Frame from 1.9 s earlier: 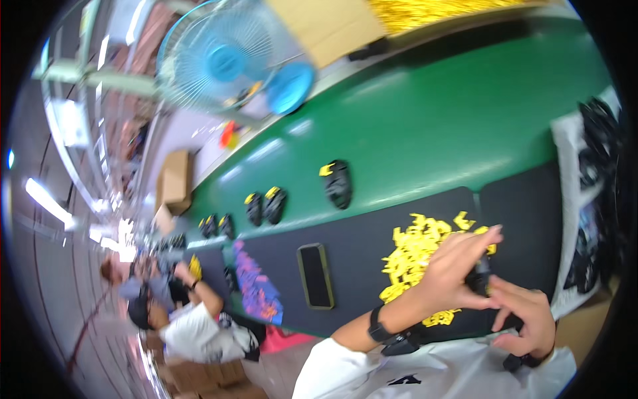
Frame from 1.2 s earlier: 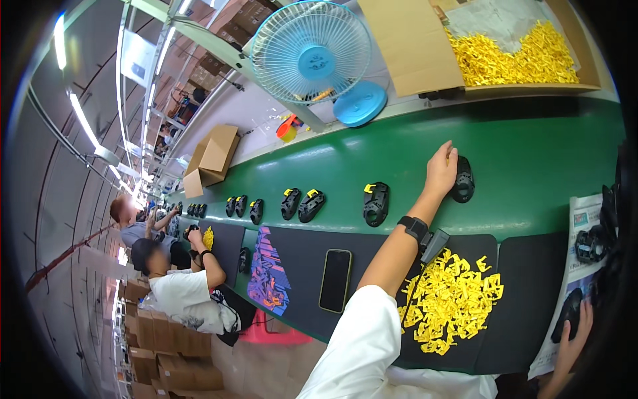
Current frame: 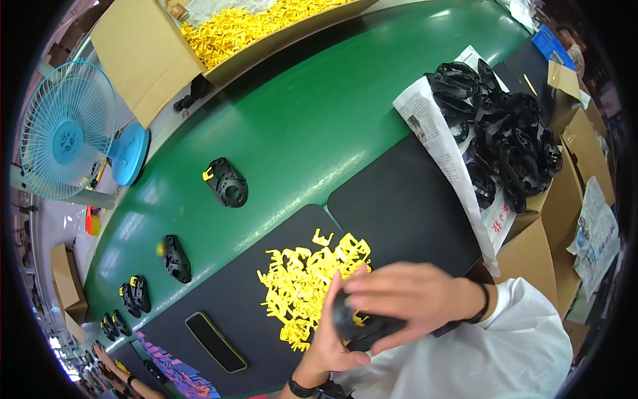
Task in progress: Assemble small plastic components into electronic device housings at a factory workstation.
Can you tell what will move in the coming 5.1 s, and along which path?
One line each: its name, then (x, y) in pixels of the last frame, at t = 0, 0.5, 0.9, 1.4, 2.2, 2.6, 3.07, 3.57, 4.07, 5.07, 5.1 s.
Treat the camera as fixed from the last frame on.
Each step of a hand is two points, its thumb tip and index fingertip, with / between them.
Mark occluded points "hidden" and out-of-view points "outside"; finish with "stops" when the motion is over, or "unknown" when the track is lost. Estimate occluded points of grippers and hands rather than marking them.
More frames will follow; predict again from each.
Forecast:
black mouse housing: (364, 321) (297, 335) (309, 327) (330, 308) (320, 303) (321, 306) (324, 305) (323, 304) (245, 240) (246, 188) (246, 188)
black mouse housing: hidden hidden hidden (476, 181) (476, 181) (476, 181) (476, 181) (476, 181) (476, 181) (335, 290) (325, 298)
yellow plastic clip: hidden hidden hidden (340, 296) (336, 320) (338, 326) (339, 317) (344, 325) (238, 241) (230, 179) (230, 179)
left hand: (371, 356)/(337, 272) (259, 348)/(275, 290) (263, 317)/(307, 276) (291, 330)/(258, 261) (346, 333)/(285, 270) (348, 331)/(287, 273) (346, 332)/(287, 270) (307, 313)/(286, 286) (215, 230)/(225, 195) (364, 345)/(279, 271) (351, 356)/(270, 287)
right hand: (375, 345)/(354, 301) (340, 245)/(320, 237) (354, 319)/(343, 322) (331, 302)/(331, 293) (351, 321)/(340, 320) (357, 328)/(344, 326) (357, 323)/(341, 320) (368, 329)/(345, 331) (418, 267)/(415, 238) (379, 303)/(368, 240) (364, 316)/(347, 255)

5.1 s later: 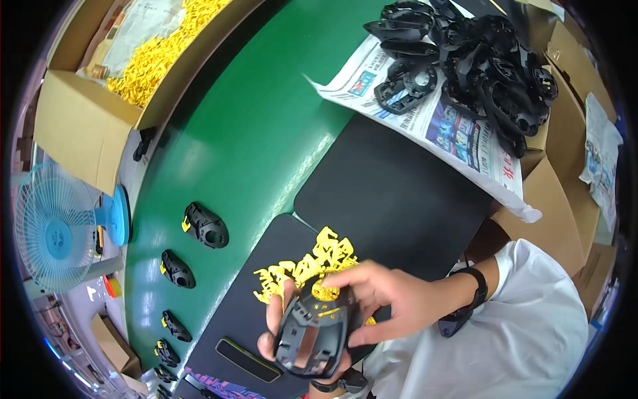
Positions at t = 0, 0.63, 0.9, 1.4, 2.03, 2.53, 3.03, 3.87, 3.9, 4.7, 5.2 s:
black mouse housing: (314, 325) (312, 332) (330, 315) (337, 308) (334, 304) (332, 289) (247, 206) (226, 193) stops
black mouse housing: hidden hidden hidden hidden hidden hidden hidden hidden hidden (482, 83) (531, 164)
yellow plastic clip: hidden (343, 256) (335, 309) (339, 323) (343, 315) (268, 247) (222, 197) (206, 181) stops
left hand: (350, 380)/(254, 330) (298, 353)/(276, 297) (346, 340)/(297, 285) (366, 325)/(303, 281) (367, 322)/(304, 275) (360, 302)/(305, 279) (211, 209)/(229, 174) (273, 283)/(249, 254) (280, 291)/(257, 263) (309, 311)/(290, 292) (363, 311)/(331, 285)
right hand: (357, 338)/(324, 279) (363, 254)/(347, 248) (364, 312)/(344, 309) (368, 326)/(354, 322) (378, 325)/(348, 324) (386, 319)/(357, 314) (521, 99)/(518, 71) (521, 77)/(510, 53) (523, 75)/(514, 50) (483, 67)/(481, 46) (606, 166)/(517, 107)

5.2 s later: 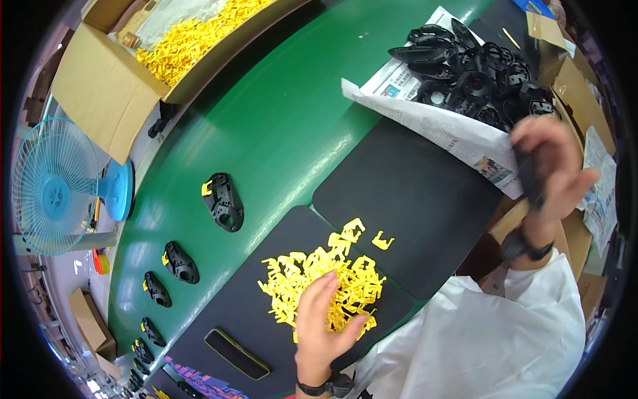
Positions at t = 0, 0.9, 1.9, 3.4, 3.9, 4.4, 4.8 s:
black mouse housing: (530, 175) (317, 318) (332, 309) (329, 306) (285, 290) (259, 273) (239, 258)
yellow plastic clip: (382, 241) (395, 238) (347, 318) (355, 318) hidden hidden hidden
left hand: (364, 312)/(336, 282) (272, 346)/(290, 270) (358, 328)/(306, 284) (380, 326)/(309, 285) (356, 311)/(300, 274) (193, 214)/(206, 205) (196, 210)/(187, 207)
right hand: (598, 174)/(521, 124) (392, 248)/(391, 234) (365, 324)/(351, 316) (391, 336)/(370, 318) (368, 329)/(348, 319) (481, 127)/(494, 95) (467, 144)/(477, 111)

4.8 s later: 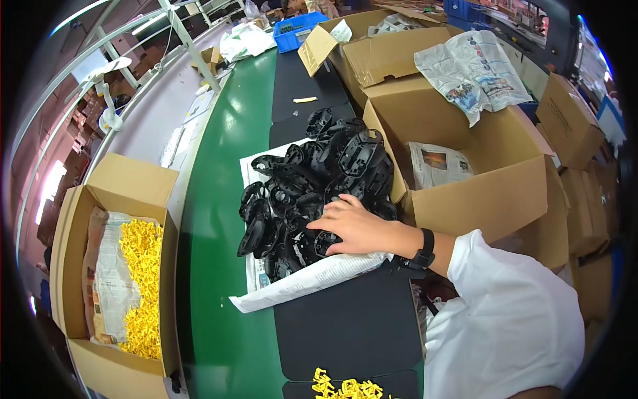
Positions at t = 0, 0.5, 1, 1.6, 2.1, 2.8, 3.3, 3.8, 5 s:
black mouse housing: hidden hidden (327, 249) outside outside outside outside outside outside
yellow plastic clip: hidden hidden hidden hidden (341, 380) (342, 391) (339, 394) outside outside
left hand: outside outside outside outside outside outside/(339, 393) outside/(341, 394) outside outside
right hand: (333, 251)/(312, 225) (335, 215)/(326, 212) (324, 247)/(302, 239) (362, 381)/(354, 385) (349, 382)/(342, 383) (352, 390)/(341, 394) (345, 395)/(335, 392) outside outside

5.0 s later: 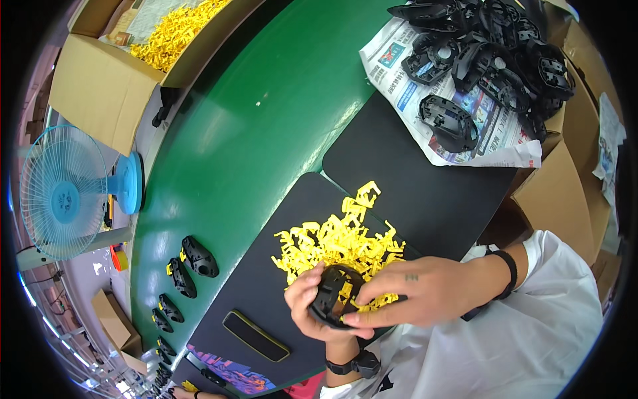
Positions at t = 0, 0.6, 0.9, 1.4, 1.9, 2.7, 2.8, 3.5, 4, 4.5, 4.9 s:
black mouse housing: (337, 296) (355, 287) (314, 219) (199, 247) stops
black mouse housing: (448, 124) (448, 124) (448, 124) (450, 126) (332, 312) (348, 275) (347, 273) (350, 279) (336, 280) (327, 260) (239, 195)
yellow plastic clip: (345, 318) (301, 281) (280, 262) (199, 227) stops
yellow plastic clip: hidden hidden hidden hidden (360, 200) (365, 266) (358, 272) (363, 290) (293, 247) (243, 211) (214, 188)
left hand: (380, 332)/(310, 289) (409, 325)/(332, 267) (262, 225)/(279, 175) (213, 206)/(190, 196) (338, 343)/(315, 277) (372, 297)/(319, 244) (380, 292)/(318, 244) (375, 302)/(324, 249) (363, 288)/(307, 260) (353, 265)/(289, 244) (216, 191)/(221, 176)
right hand: (386, 317)/(361, 320) (421, 312)/(381, 290) (457, 207)/(439, 179) (455, 170)/(448, 107) (378, 198)/(363, 189) (385, 277)/(359, 265) (389, 282)/(362, 273) (389, 291)/(364, 286) (384, 295)/(349, 298) (392, 297)/(352, 281) (492, 74)/(485, 49)

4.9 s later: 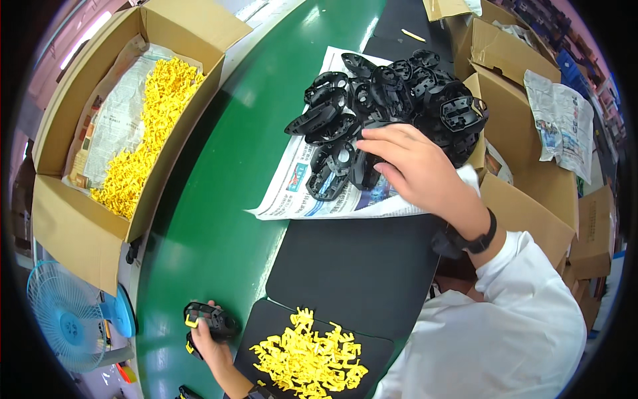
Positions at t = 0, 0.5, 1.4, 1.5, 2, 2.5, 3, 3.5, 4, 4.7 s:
black mouse housing: (211, 320) (188, 360) stops
black mouse housing: (365, 165) (329, 226) (275, 288) (275, 288) (275, 288) (266, 274) (266, 275) (271, 332) (298, 380) (304, 374)
yellow plastic clip: (190, 319) (184, 332) stops
yellow plastic clip: hidden hidden (317, 300) (318, 298) (313, 246) (300, 248) (292, 246) (293, 307) (308, 376) (318, 386)
left hand: (192, 321)/(193, 307) outside unknown
right hand: (383, 167)/(367, 149) (373, 224)/(368, 221) (326, 301)/(308, 298) (327, 300)/(308, 297) (322, 248)/(304, 239) (308, 251)/(293, 242) (308, 254)/(292, 247) (320, 326)/(293, 318) (330, 371)/(313, 370) (331, 381)/(319, 380)

